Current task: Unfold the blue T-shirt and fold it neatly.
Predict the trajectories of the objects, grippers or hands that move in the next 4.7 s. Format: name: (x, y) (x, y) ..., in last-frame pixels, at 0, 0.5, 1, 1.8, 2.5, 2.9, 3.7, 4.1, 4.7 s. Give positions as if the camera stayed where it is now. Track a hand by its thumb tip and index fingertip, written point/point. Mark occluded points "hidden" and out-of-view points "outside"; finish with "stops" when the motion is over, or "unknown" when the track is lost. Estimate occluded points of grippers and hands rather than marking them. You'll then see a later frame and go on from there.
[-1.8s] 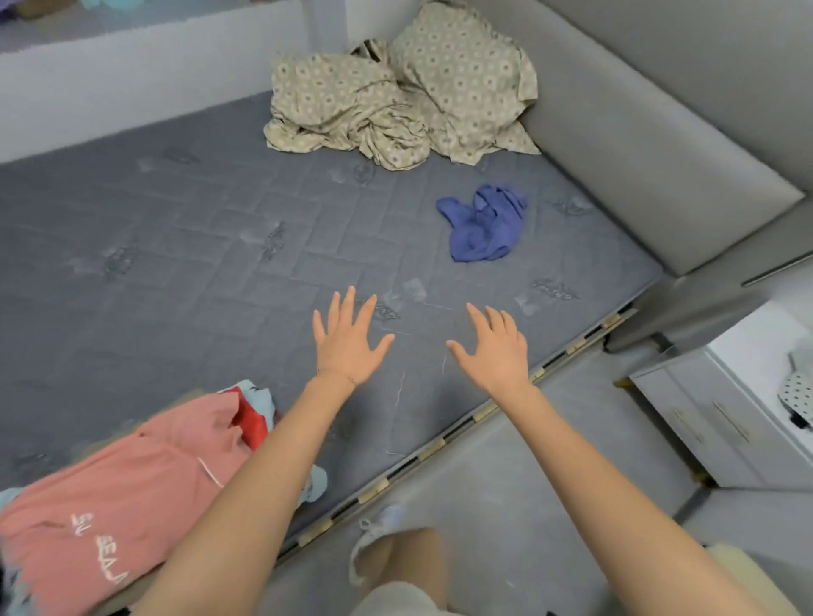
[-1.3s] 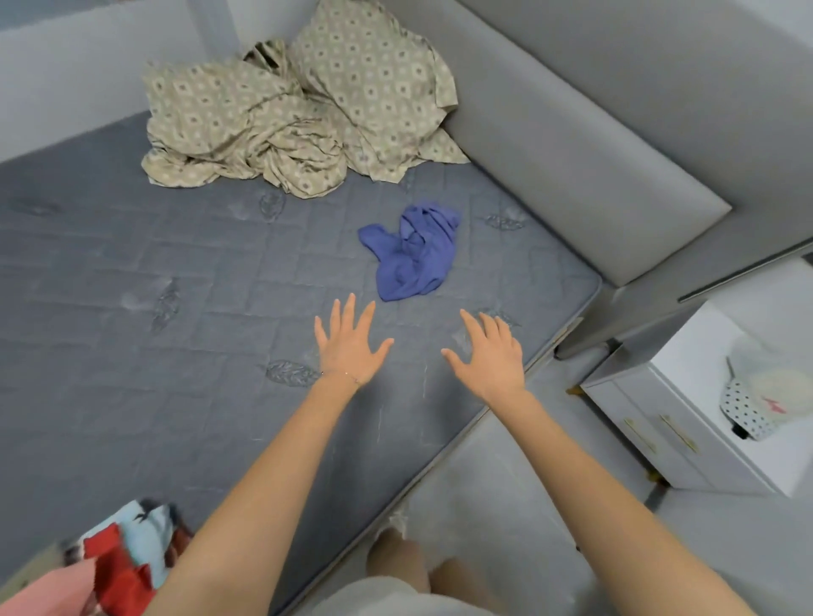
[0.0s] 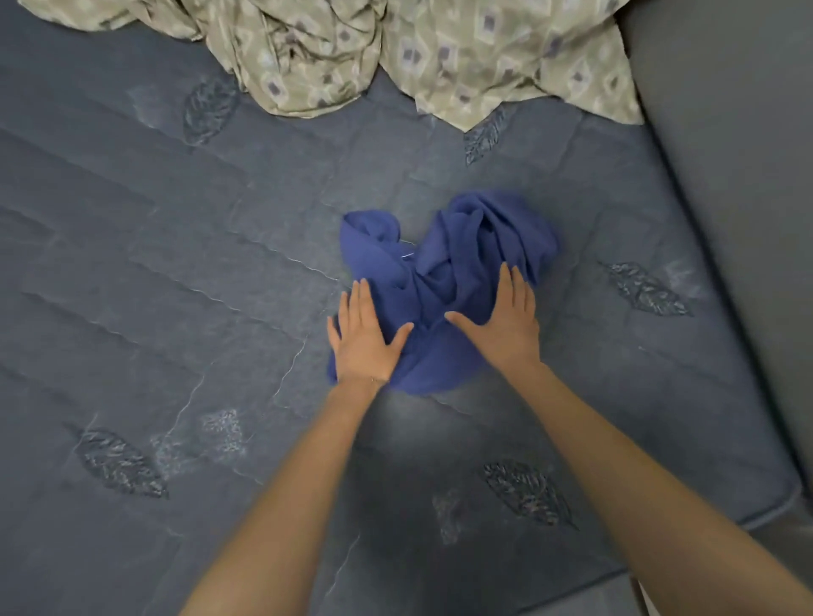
blue T-shirt with floral embroidery: (441, 286) (430, 287) (158, 448) outside (95, 553) (148, 533) (123, 570) (146, 555) (123, 565)
left hand: (407, 321)/(362, 281) (370, 305)/(370, 312) outside outside (19, 585)/outside (109, 508)/(100, 464) (45, 492)/(57, 488) (92, 464)/(84, 477) outside
right hand: (446, 311)/(508, 264) (458, 286)/(469, 307) (203, 312)/(246, 362) outside (119, 550)/(163, 482) (203, 496)/(210, 489) (185, 480)/(184, 443) (191, 447)/(192, 419) (211, 493)/(216, 469)

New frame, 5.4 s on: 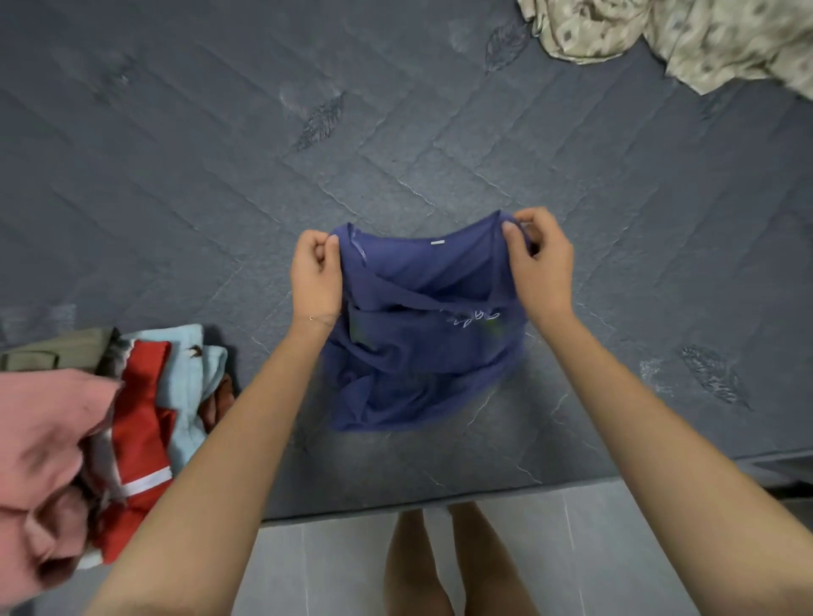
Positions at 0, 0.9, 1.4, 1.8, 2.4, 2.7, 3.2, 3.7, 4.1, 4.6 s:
blue T-shirt with floral embroidery: (422, 324) (518, 385) outside hidden outside (525, 611) (430, 381) (427, 357) (448, 354) (461, 346)
left hand: (331, 239)/(332, 251) (173, 63)/(120, 67) (244, 478)/(255, 460) unknown
right hand: (508, 226)/(509, 230) outside outside unknown

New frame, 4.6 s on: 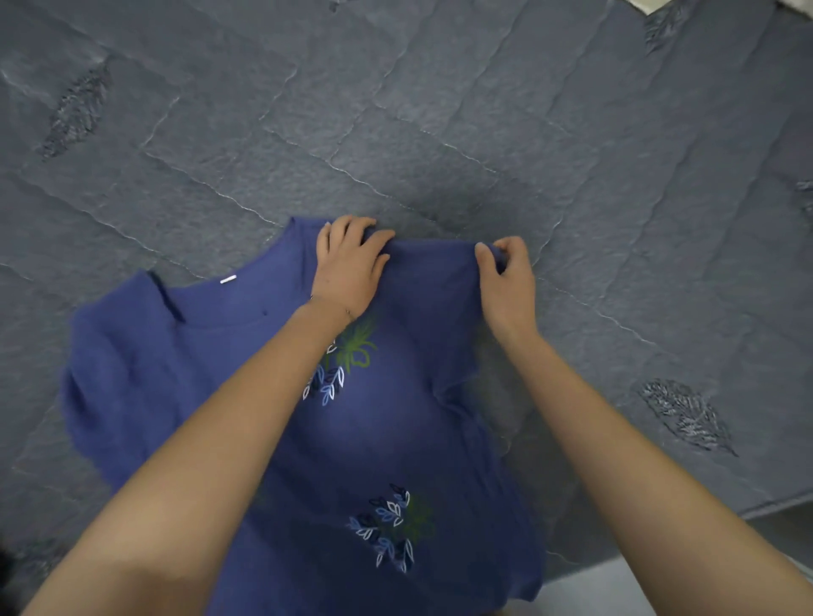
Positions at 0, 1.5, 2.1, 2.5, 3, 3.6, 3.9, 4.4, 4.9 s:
blue T-shirt with floral embroidery: (324, 445) (335, 451) (307, 453) (305, 459) (286, 459) (278, 457) (261, 462) (282, 453) (280, 456)
left hand: (381, 247)/(384, 227) (343, 301)/(331, 282) (146, 401)/(125, 365) (75, 424)/(62, 406) (31, 423)/(26, 428) (68, 409)/(99, 438) outside (58, 439)/(27, 449) (76, 476)/(55, 486)
right hand: (481, 248)/(488, 260) (416, 285)/(412, 264) (270, 352)/(269, 306) (189, 382)/(166, 322) (92, 355)/(94, 316) (82, 335)/(82, 337) (87, 333)/(89, 333) (70, 368)/(61, 330) (38, 386)/(48, 379)

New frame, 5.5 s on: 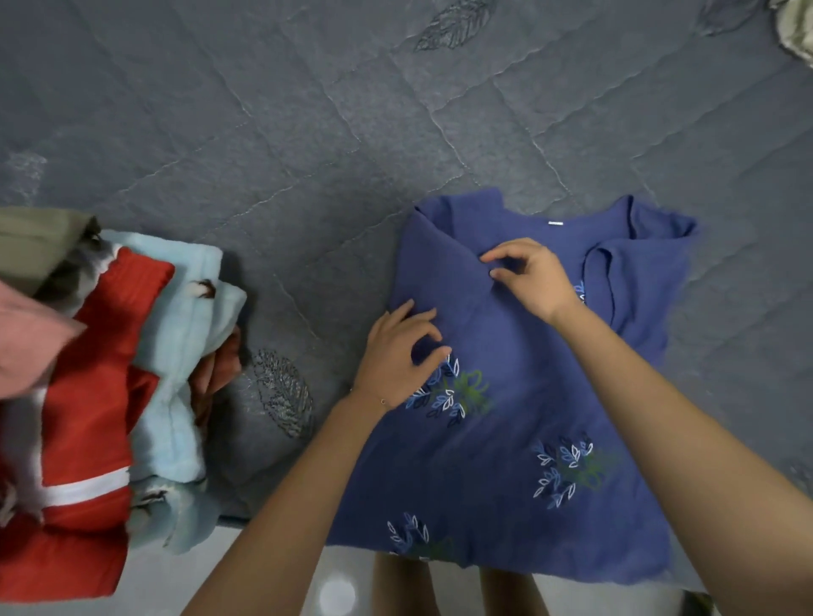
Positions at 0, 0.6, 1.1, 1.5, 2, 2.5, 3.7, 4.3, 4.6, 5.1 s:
blue T-shirt with floral embroidery: (523, 385) (515, 387) (515, 387) (515, 387) (517, 393) (511, 405) (527, 327) (529, 316) (528, 299) (527, 296)
left hand: (445, 349)/(435, 342) (454, 394)/(452, 347) (473, 504)/(472, 456) (413, 510)/(409, 466) (345, 523)/(332, 476) (359, 539)/(352, 542) (466, 328)/(440, 324) (429, 249)/(423, 245) (405, 205)/(391, 210) (505, 217)/(503, 194)
right hand: (496, 279)/(482, 261) (512, 404)/(527, 354) (554, 513)/(581, 461) (572, 542)/(602, 489) (607, 533)/(664, 507) (564, 535)/(571, 527) (597, 345)/(603, 346) (664, 269)/(644, 277) (682, 221)/(662, 221) (635, 230)/(668, 198)

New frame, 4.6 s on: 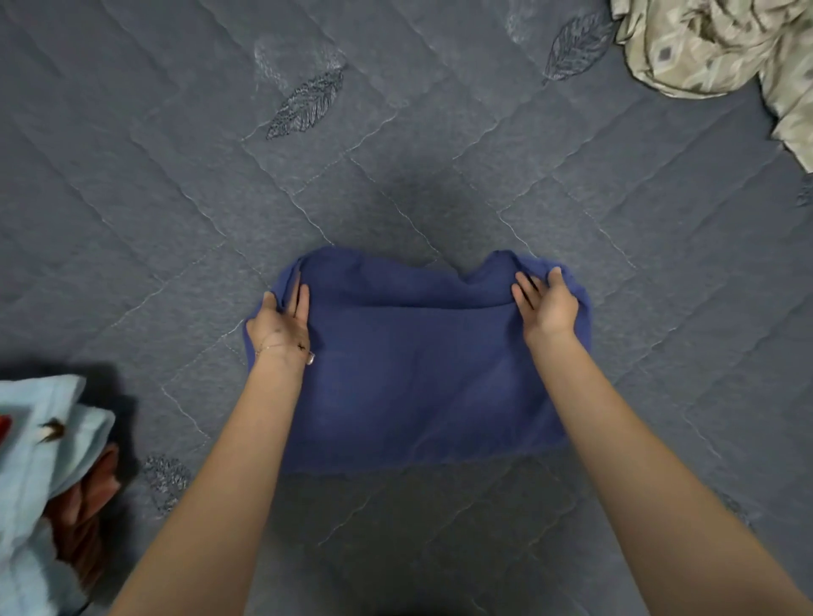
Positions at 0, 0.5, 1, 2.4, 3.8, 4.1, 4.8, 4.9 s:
blue T-shirt with floral embroidery: (419, 362) (416, 360) (418, 352) (353, 355) (337, 399) (325, 366) (331, 326) (332, 325)
left hand: (271, 296)/(268, 296) (370, 295)/(368, 272) (414, 285)/(395, 246) (331, 440)/(340, 462) (268, 487)/(274, 478) (242, 414)/(253, 408) (315, 364)/(302, 327) (306, 358)/(286, 321)
right hand: (549, 274)/(538, 271) (510, 284)/(539, 249) (548, 242)/(556, 240) (394, 303)/(405, 289) (376, 486)/(384, 478) (374, 401)/(372, 405) (355, 346)/(367, 312) (374, 338)/(393, 304)

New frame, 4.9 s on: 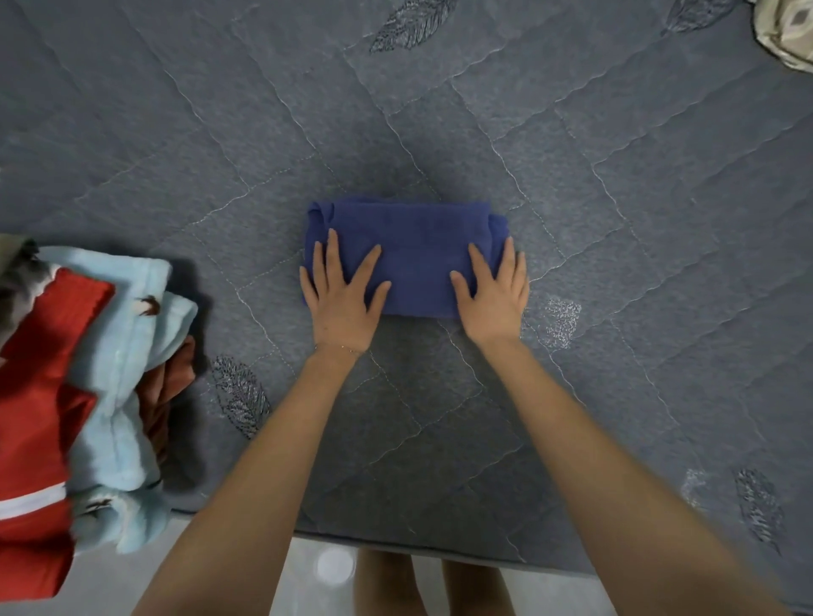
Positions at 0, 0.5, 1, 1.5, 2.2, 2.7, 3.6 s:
blue T-shirt with floral embroidery: (406, 257) (408, 264) (367, 326) hidden hidden hidden outside
left hand: (386, 280)/(371, 241) (377, 252)/(347, 264) (266, 320)/(268, 305) unknown
right hand: (455, 271)/(475, 241) (448, 255)/(466, 275) (446, 274)/(465, 296) unknown

